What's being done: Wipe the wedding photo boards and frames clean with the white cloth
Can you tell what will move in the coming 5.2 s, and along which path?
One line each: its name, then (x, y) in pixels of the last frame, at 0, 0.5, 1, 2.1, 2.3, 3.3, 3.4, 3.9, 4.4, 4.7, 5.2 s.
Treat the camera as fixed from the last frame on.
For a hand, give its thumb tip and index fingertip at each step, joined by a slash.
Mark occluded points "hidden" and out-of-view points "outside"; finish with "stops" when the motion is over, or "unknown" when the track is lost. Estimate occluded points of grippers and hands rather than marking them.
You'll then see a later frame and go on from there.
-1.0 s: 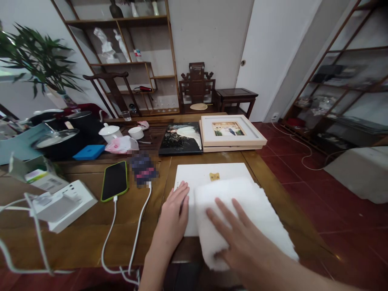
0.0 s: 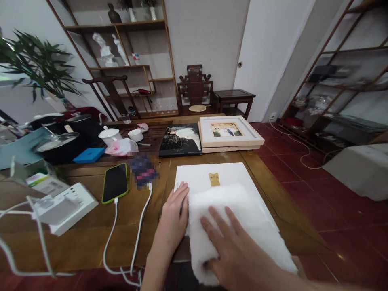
white fluffy cloth: (235, 230) (217, 176) (228, 210) (251, 178) (269, 215) (273, 225) (283, 241) (239, 164) (287, 242) (247, 189) (235, 190)
white wedding photo board: (215, 184) (216, 200) (211, 175) (219, 197) (216, 197) (217, 196) (218, 196) (220, 197) (217, 195) (216, 198) (197, 201)
left hand: (187, 198)/(192, 188) (184, 196)/(186, 180) (185, 199)/(188, 181) (191, 199)/(193, 188) stops
right hand: (207, 262)/(208, 258) (203, 197)/(194, 187) (216, 247)/(206, 236) (260, 199)/(241, 197) (285, 242)/(254, 240) (283, 258)/(256, 255) (296, 282)/(273, 288) (243, 179)/(228, 178) (291, 279)/(271, 285) (255, 208)/(235, 208) (227, 215)/(214, 208)

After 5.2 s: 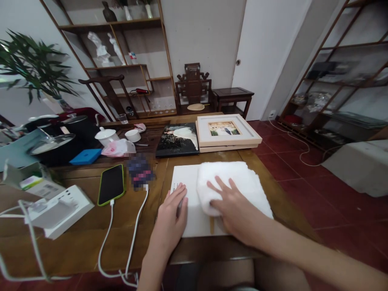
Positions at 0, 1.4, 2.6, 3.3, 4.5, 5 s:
white fluffy cloth: (232, 190) (238, 244) (226, 211) (214, 218) (238, 162) (269, 214)
white wedding photo board: (194, 202) (212, 188) (208, 173) (233, 178) (216, 197) (215, 197)
left hand: (187, 200)/(190, 190) (186, 199)/(191, 190) (185, 200)/(191, 190) (171, 212)/(176, 177) (188, 200)/(195, 195) (188, 199)/(194, 195)
right hand: (224, 216)/(211, 209) (210, 273)/(201, 260) (227, 243)/(216, 244) (198, 262)/(197, 259) (242, 178)/(230, 179) (280, 245)/(256, 245)

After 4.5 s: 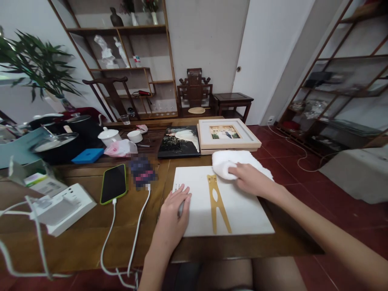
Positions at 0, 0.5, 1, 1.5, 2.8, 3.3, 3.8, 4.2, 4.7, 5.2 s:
white fluffy cloth: (239, 165) (268, 215) (244, 174) (259, 206) (232, 171) (243, 227) (229, 174) (230, 208) (224, 181) (219, 219)
white wedding photo board: (217, 198) (216, 198) (217, 199) (216, 198) (217, 200) (212, 181) (215, 200) (206, 171) (209, 209) (233, 179)
left hand: (190, 200)/(196, 195) (190, 199)/(196, 196) (190, 199)/(196, 195) (190, 200)/(196, 195) (190, 200)/(196, 195) (190, 200)/(196, 195) (190, 200)/(196, 195) (187, 200)/(194, 194) (186, 199)/(192, 191) (175, 195)/(179, 181)
right hand: (242, 180)/(231, 181) (279, 245)/(255, 245) (243, 192)/(230, 190) (276, 236)/(251, 231) (225, 186)/(213, 180) (218, 261)/(220, 261) (223, 192)/(210, 184) (207, 239)/(204, 230) (211, 200)/(203, 193) (205, 265)/(198, 250)

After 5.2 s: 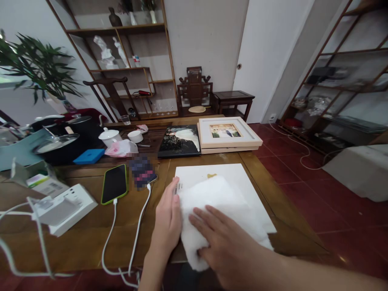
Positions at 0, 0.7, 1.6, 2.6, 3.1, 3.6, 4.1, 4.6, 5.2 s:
white fluffy cloth: (219, 218) (201, 168) (259, 201) (250, 188) (239, 201) (226, 183) (223, 203) (221, 173) (221, 211)
white wedding photo board: (233, 178) (219, 204) (216, 198) (214, 198) (197, 193) (209, 212) (216, 169) (216, 201) (214, 172)
left hand: (174, 195)/(179, 180) (185, 197)/(190, 190) (186, 197)/(190, 190) (187, 197)/(190, 190) (187, 197)/(189, 190) (187, 198)/(189, 189) (187, 197)/(189, 189) (187, 197)/(189, 189) (174, 194)/(175, 185)
right hand: (206, 264)/(198, 250) (195, 183)/(189, 183) (278, 230)/(255, 231) (262, 215)/(240, 212) (225, 219)/(216, 215) (221, 209)/(212, 202) (212, 239)/(202, 229) (207, 185)/(203, 183) (223, 252)/(213, 243)

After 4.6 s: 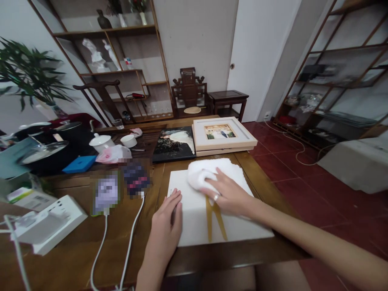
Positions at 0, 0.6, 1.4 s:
white fluffy cloth: (216, 177) (218, 218) (268, 191)
white wedding photo board: (212, 207) (209, 176) (212, 203)
left hand: (181, 205)/(184, 196) (168, 202)/(169, 192) (170, 201)/(167, 195)
right hand: (202, 191)/(199, 188) (220, 263)/(209, 254) (247, 205)/(241, 198)

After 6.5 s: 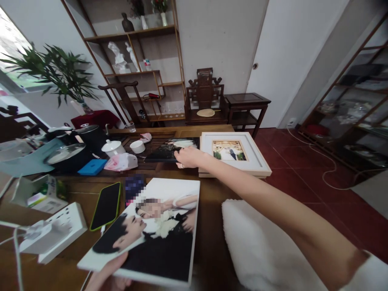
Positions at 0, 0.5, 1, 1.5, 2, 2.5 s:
white wedding photo board: (155, 226) (148, 208) (153, 190) (162, 183) (164, 181) (166, 183)
dark wedding photo board: (172, 150) (170, 147) (170, 149) (169, 148) (173, 157) (174, 161)
left hand: (127, 248)/(121, 222) (127, 222)/(127, 204) (132, 203)/(137, 192) (158, 199)/(150, 195) (173, 182)/(167, 181) (173, 178)/(174, 176)
right hand: (179, 166)/(177, 159) (181, 156)/(179, 150) (185, 153)/(181, 153) (187, 150)/(181, 149) (179, 168)/(174, 162) (179, 177)/(175, 169)

